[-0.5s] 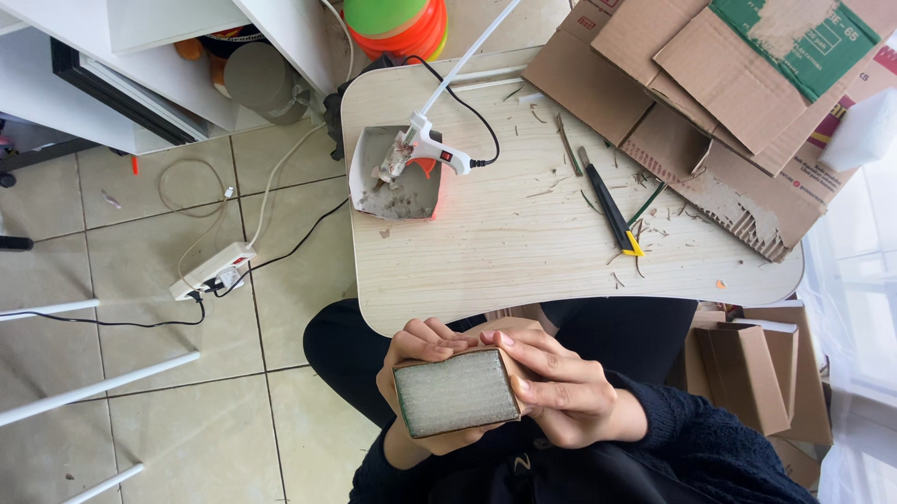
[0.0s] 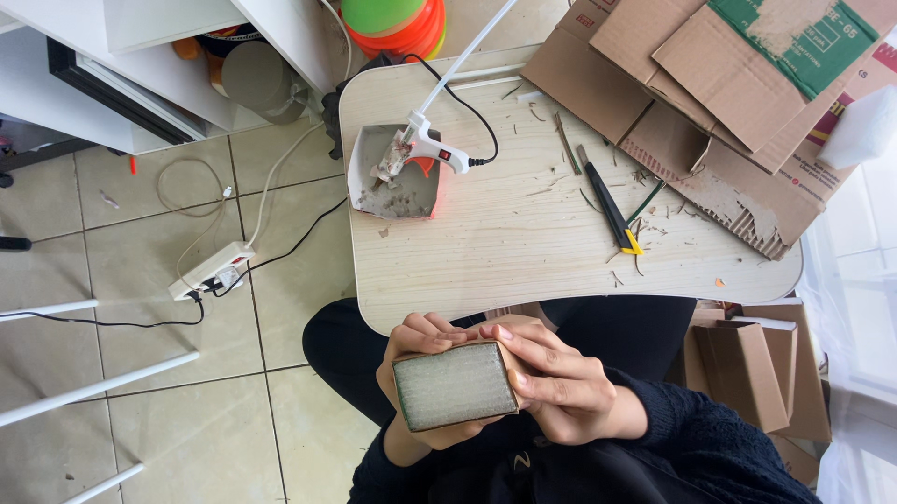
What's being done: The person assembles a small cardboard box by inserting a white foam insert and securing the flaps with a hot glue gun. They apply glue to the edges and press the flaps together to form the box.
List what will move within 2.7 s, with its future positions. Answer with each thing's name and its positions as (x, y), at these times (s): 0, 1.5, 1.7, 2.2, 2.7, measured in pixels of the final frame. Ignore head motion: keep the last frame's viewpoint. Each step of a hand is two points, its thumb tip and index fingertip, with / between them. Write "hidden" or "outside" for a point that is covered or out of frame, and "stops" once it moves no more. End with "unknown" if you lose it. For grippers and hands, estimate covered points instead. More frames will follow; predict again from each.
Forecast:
left hand: (487, 421)/(445, 349) (496, 424)/(447, 349) (494, 428)/(448, 350) (492, 436)/(450, 352) (487, 444)/(452, 357)
right hand: (519, 393)/(513, 382) (532, 406)/(517, 402) (535, 415)/(519, 405) (539, 410)/(519, 402) (532, 420)/(517, 403)

